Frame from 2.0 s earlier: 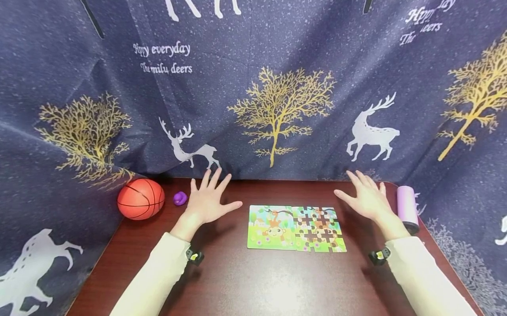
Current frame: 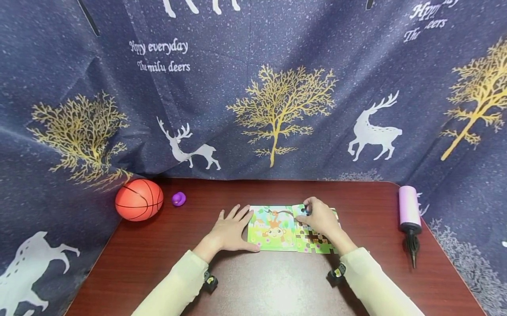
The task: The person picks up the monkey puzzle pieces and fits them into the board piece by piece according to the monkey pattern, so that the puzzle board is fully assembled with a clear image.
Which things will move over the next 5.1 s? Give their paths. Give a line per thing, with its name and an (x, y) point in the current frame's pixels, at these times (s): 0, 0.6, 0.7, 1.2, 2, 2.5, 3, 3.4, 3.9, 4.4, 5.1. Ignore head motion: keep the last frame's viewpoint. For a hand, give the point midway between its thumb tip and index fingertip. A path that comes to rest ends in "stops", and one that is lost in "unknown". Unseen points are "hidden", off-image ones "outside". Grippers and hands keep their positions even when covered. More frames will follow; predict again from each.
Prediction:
green leafy corner puzzle piece: (299, 211) (298, 209) (298, 209) (286, 210) (259, 212) stops
right hand: (300, 212) (300, 207) (300, 206) (287, 208) (262, 213) (259, 212) (261, 211) (277, 206) (305, 207) (313, 211) (315, 215)

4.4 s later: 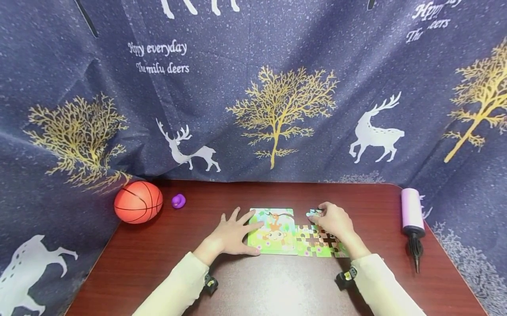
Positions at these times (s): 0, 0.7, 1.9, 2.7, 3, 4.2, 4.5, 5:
edge puzzle piece with branch and monkey tail: (314, 213) (314, 214) (314, 212) (303, 213) (288, 215) (272, 215) stops
right hand: (314, 213) (316, 217) (320, 211) (311, 211) (293, 215) (280, 218) stops

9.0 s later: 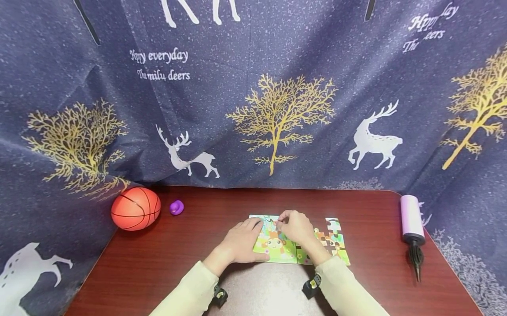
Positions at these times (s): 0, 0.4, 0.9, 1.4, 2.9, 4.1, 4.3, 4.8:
right hand: (276, 225) (276, 225) (274, 227) (276, 228) (277, 228) (277, 227) (277, 227) (301, 217)

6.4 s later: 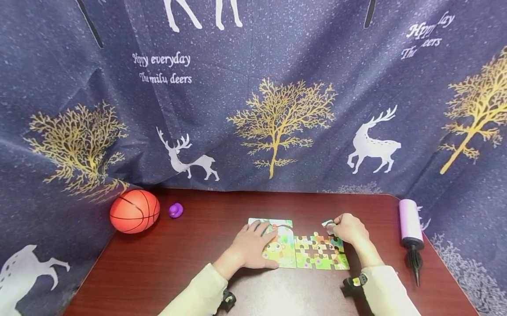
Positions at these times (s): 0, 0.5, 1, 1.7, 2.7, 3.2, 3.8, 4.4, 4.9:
pale blue corner puzzle piece with branch: (329, 226) (331, 225) (328, 224) (303, 225) (284, 227) stops
right hand: (331, 228) (332, 224) (331, 220) (307, 222) (287, 226) (287, 227) (286, 226) stops

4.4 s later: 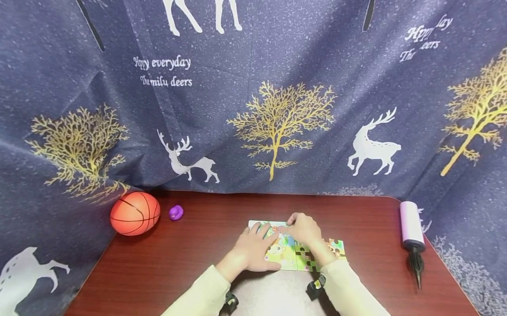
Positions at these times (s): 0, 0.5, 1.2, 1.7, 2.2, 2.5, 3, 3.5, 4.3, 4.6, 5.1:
right hand: (283, 229) (282, 228) (289, 228) (301, 232) (289, 232) (300, 235) (307, 246) stops

